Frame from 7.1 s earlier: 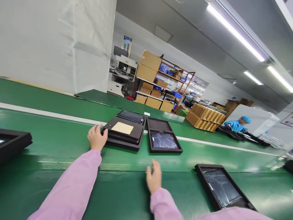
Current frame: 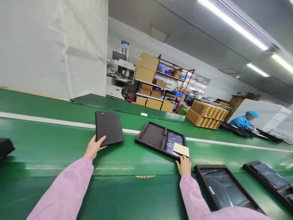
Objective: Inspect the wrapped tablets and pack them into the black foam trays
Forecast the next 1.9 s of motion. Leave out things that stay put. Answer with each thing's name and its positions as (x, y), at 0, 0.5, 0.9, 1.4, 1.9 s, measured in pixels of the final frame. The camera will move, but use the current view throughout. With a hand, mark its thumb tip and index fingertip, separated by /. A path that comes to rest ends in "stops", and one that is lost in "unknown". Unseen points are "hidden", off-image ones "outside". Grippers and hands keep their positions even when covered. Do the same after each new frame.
black foam tray with one tablet: (163, 141) (151, 134) (143, 132) stops
flat black slab: (109, 128) (117, 130) stops
yellow sticker sheet: (181, 150) (147, 146) (141, 142) (137, 142) (126, 180)
right hand: (175, 158)/(177, 157) (132, 144)/(135, 143) (131, 138)/(132, 135) (144, 141)/(146, 144) (136, 178)/(137, 178)

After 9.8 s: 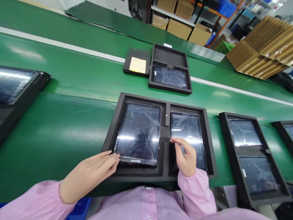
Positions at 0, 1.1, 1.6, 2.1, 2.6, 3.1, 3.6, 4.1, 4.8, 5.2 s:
clear protective film with label: (139, 133) (123, 134) (134, 135) (135, 141) (142, 171) (141, 147) (140, 137) (143, 131) stops
clear protective film with label: (188, 137) (188, 137) (188, 137) (188, 137) (188, 137) (188, 137) (188, 137) (188, 137) (182, 140) (194, 145)
left hand: (111, 162)/(118, 164) (102, 169)/(105, 170) (108, 171)/(114, 167) (113, 163)/(104, 142) (114, 162)/(108, 141) (130, 145)/(125, 151) (152, 114)/(152, 104) (171, 170)/(182, 160) (167, 165)/(178, 165) (173, 166)/(179, 165)
right hand: (177, 141)/(169, 141) (162, 141)/(156, 128) (158, 135)/(150, 134) (153, 140)/(148, 143) (159, 148)/(159, 152) (155, 156)/(156, 160) (177, 175)/(169, 174) (209, 154)/(203, 150) (193, 117)/(190, 115) (202, 139)/(203, 145)

